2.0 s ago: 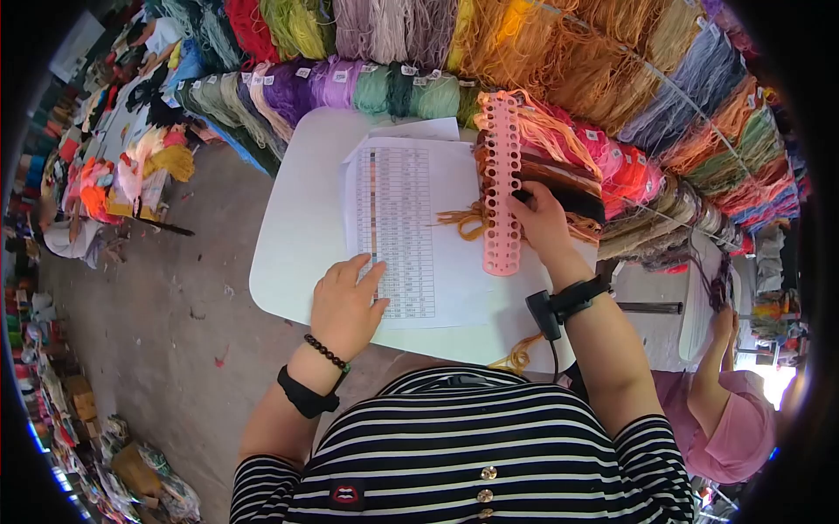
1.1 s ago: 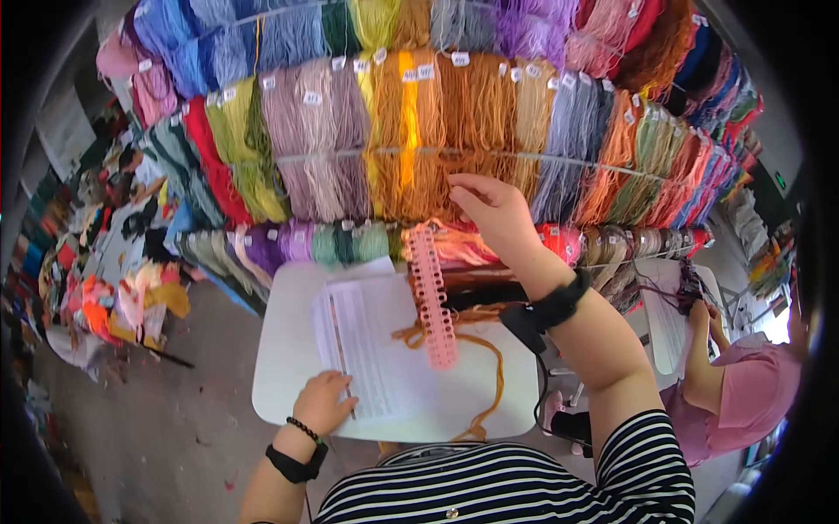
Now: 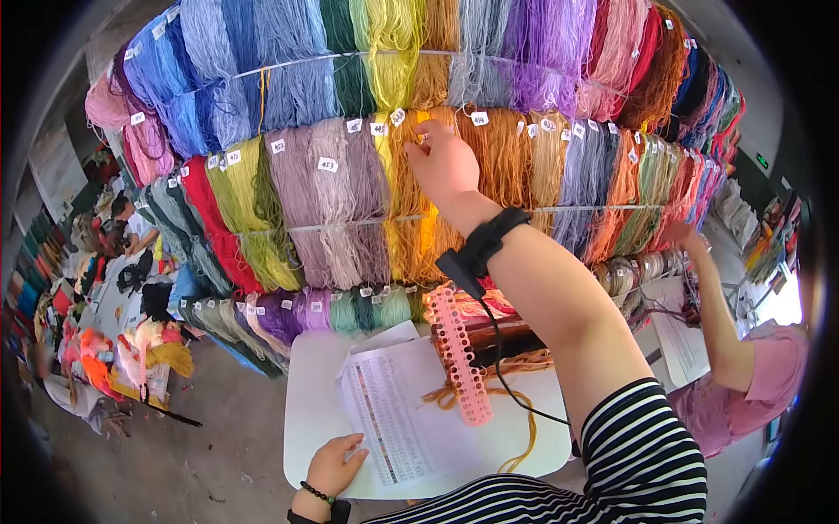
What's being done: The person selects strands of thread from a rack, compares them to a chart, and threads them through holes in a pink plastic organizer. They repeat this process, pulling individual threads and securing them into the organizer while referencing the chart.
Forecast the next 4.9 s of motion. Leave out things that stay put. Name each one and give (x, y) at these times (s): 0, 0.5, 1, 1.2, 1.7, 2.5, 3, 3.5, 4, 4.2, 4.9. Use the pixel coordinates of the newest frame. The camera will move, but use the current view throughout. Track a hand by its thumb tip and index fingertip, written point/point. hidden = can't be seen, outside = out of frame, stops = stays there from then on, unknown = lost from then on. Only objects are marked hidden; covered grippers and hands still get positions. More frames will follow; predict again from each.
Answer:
pink plastic thread organizer: (460, 356) (460, 356) (460, 356) (460, 356) (460, 356) (460, 356) (460, 356) (460, 357) (457, 358) (458, 359) (465, 373)
golden yellow thread strand: hidden hidden hidden hidden hidden hidden (462, 407) (464, 392) (461, 388) (475, 385) (482, 393)
left hand: (365, 453)/(360, 439) (367, 456)/(363, 441) (367, 455)/(362, 440) (366, 455)/(362, 441) (366, 453)/(361, 440) (438, 420)/(440, 415) (456, 404)/(457, 401) (463, 401)/(455, 386) (453, 401)/(446, 386) (463, 396)/(458, 386) (484, 418)/(477, 391)
right hand: (412, 146)/(422, 142) (426, 135)/(427, 137) (412, 142)/(413, 144) (410, 144)/(412, 145) (434, 137)/(432, 138) (736, 351)/(734, 352) (483, 402)/(482, 401) (472, 393)/(474, 401) (472, 393)/(471, 395) (476, 392)/(472, 391) (481, 392)/(482, 386)

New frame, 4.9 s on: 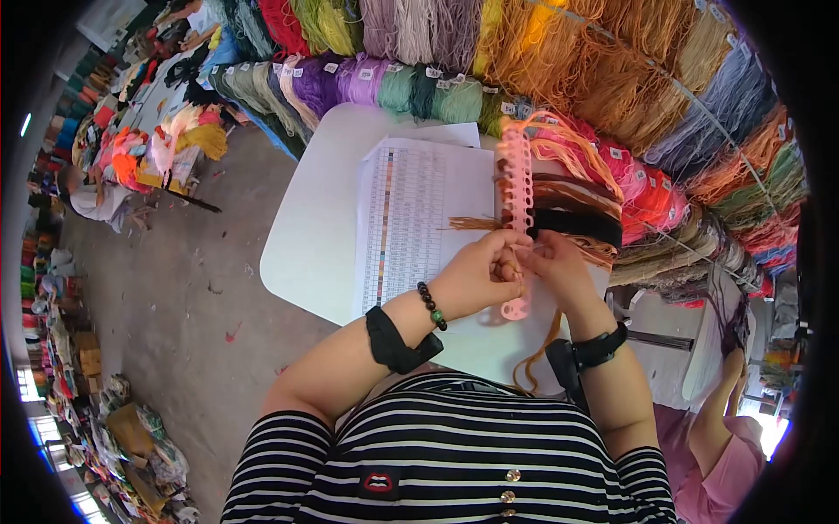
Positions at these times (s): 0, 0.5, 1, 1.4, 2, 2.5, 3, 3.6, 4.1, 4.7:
pink plastic thread organizer: (516, 216) (551, 214) (511, 185) stops
golden yellow thread strand: (522, 254) (397, 258) (381, 211) stops
light orange thread strand: hidden hidden hidden hidden hidden hidden hidden outside hidden (564, 249)
left hand: (517, 284)/(524, 244) (279, 237)/(293, 229) (230, 204)/(223, 194) (350, 267)/(357, 256) (359, 265)/(368, 262) (358, 261)/(368, 261) (359, 260)/(367, 261) (359, 259)/(368, 261) (393, 244)/(403, 240) (474, 248)/(477, 250)
right hand: (526, 250)/(529, 244) (555, 252)/(553, 249) (514, 217)/(524, 220) (559, 147)/(560, 143) outside outside outside unknown

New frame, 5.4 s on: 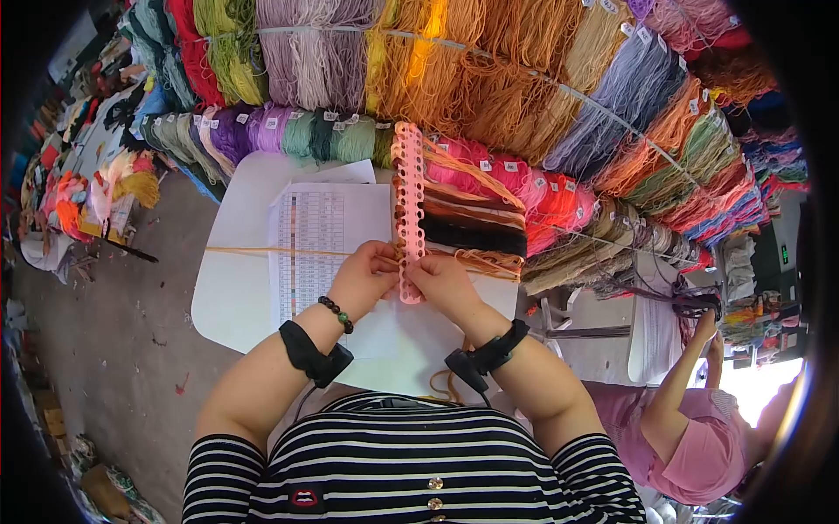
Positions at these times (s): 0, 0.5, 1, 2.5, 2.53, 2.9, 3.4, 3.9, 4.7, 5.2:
light orange thread strand: (404, 265) (390, 263) (408, 272) (287, 242) stops
left hand: (396, 276)/(392, 252) (384, 269)/(382, 244) (401, 280)/(408, 255) (287, 302)/(276, 293) (287, 302)/(276, 292) (289, 306)/(277, 292) (295, 294)/(273, 289) stops
right hand: (409, 269)/(409, 281) (406, 271)/(406, 273) (415, 267)/(411, 269) (399, 273)/(402, 273) (399, 272)/(402, 273) (398, 273)/(401, 274) (397, 274)/(400, 275) (468, 42)/(476, 35) (477, 27)/(477, 21) (482, 33)/(482, 32)

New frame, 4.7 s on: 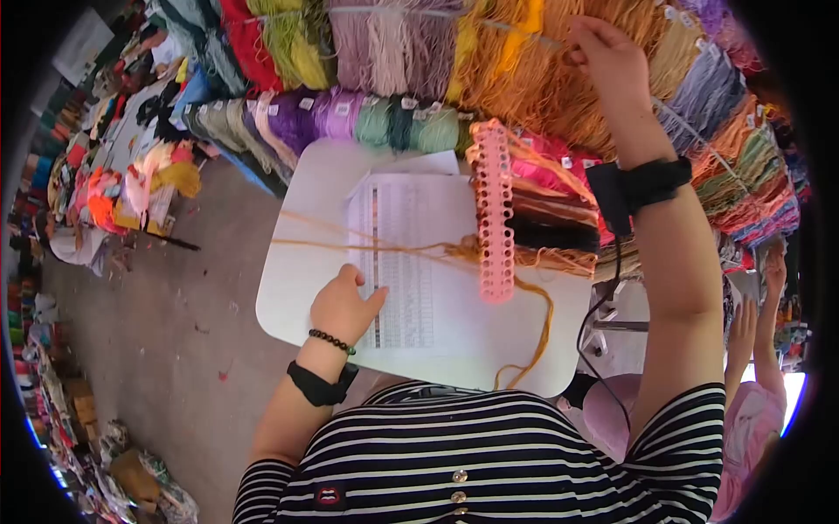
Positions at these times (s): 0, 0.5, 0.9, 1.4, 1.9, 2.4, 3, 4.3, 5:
orange thread strand: hidden hidden hidden hidden hidden outside (677, 255) (478, 264) (463, 261)
left hand: (381, 292)/(356, 285) (383, 291)/(357, 285) (385, 292)/(359, 287) (385, 294)/(358, 288) (384, 293)/(357, 289) (383, 293)/(357, 288) (390, 281)/(385, 278) (485, 277)/(480, 253) (473, 273)/(468, 249)
right hand: (578, 29)/(574, 21) (586, 37)/(580, 33) (630, 36)/(630, 32) outside outside outside (772, 341)/(765, 336) (497, 267)/(496, 283) (495, 271)/(492, 273)

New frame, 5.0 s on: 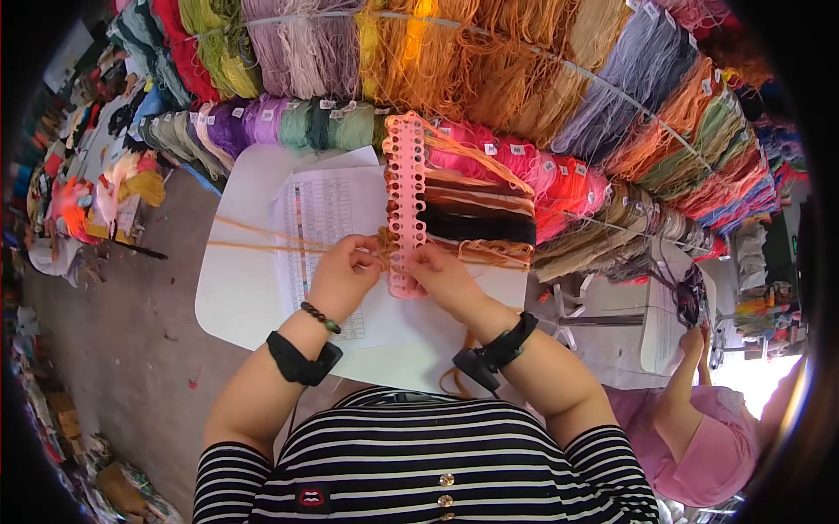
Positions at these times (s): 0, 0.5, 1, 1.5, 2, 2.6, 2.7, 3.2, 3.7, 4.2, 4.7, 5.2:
orange thread strand: (391, 258) (414, 272) (303, 240) (300, 224) stops
left hand: (380, 267)/(376, 242) (405, 272)/(408, 250) (213, 210)/(230, 201) (276, 286)/(266, 269) (294, 290)/(274, 278) (295, 289)/(274, 275) (295, 289)/(273, 275) (294, 288)/(274, 275) (136, 99)/(139, 99) (141, 19)/(142, 16) (138, 18)/(138, 20) (145, 15)/(144, 17)
right hand: (407, 264)/(408, 267) (421, 265)/(415, 264) (410, 270)/(408, 269) (402, 276)/(404, 271) (394, 279)/(397, 277) (410, 267)/(411, 271) (419, 262)/(419, 266) (415, 253)/(417, 258) stops

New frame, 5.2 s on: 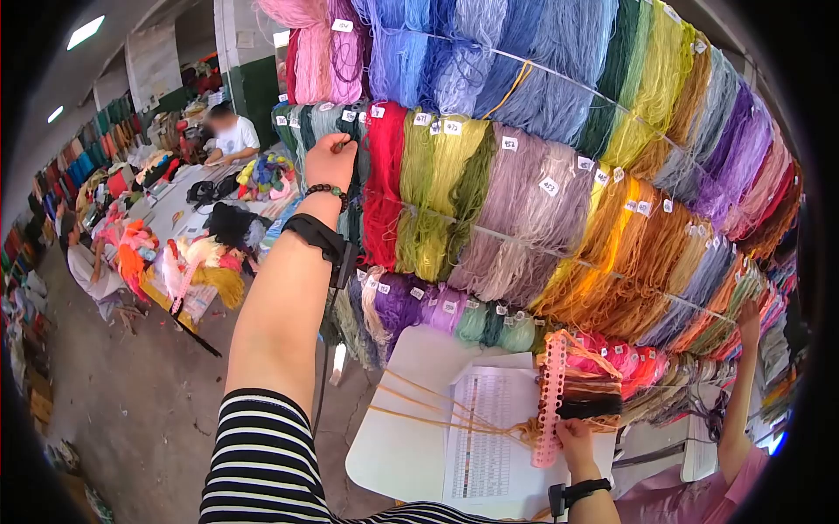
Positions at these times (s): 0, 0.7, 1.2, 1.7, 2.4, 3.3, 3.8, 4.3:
dark green thread strand: (349, 141) (331, 196) (262, 475) outside (634, 423) (548, 453) (596, 441) (607, 450)
left hand: (351, 140)/(343, 139) (319, 214)/(325, 217) (243, 463)/(238, 461) (464, 522)/outside (481, 489)/(481, 489) (540, 453)/(535, 452) (541, 453)/(535, 452) (544, 455)/(539, 445)
right hand: (559, 425)/(558, 429) (559, 424)/(558, 429) (571, 436)/(569, 439) (489, 522)/(467, 505) (730, 385)/(712, 398) (555, 454)/(547, 455) (665, 416)/(663, 408) (551, 453)/(546, 459)

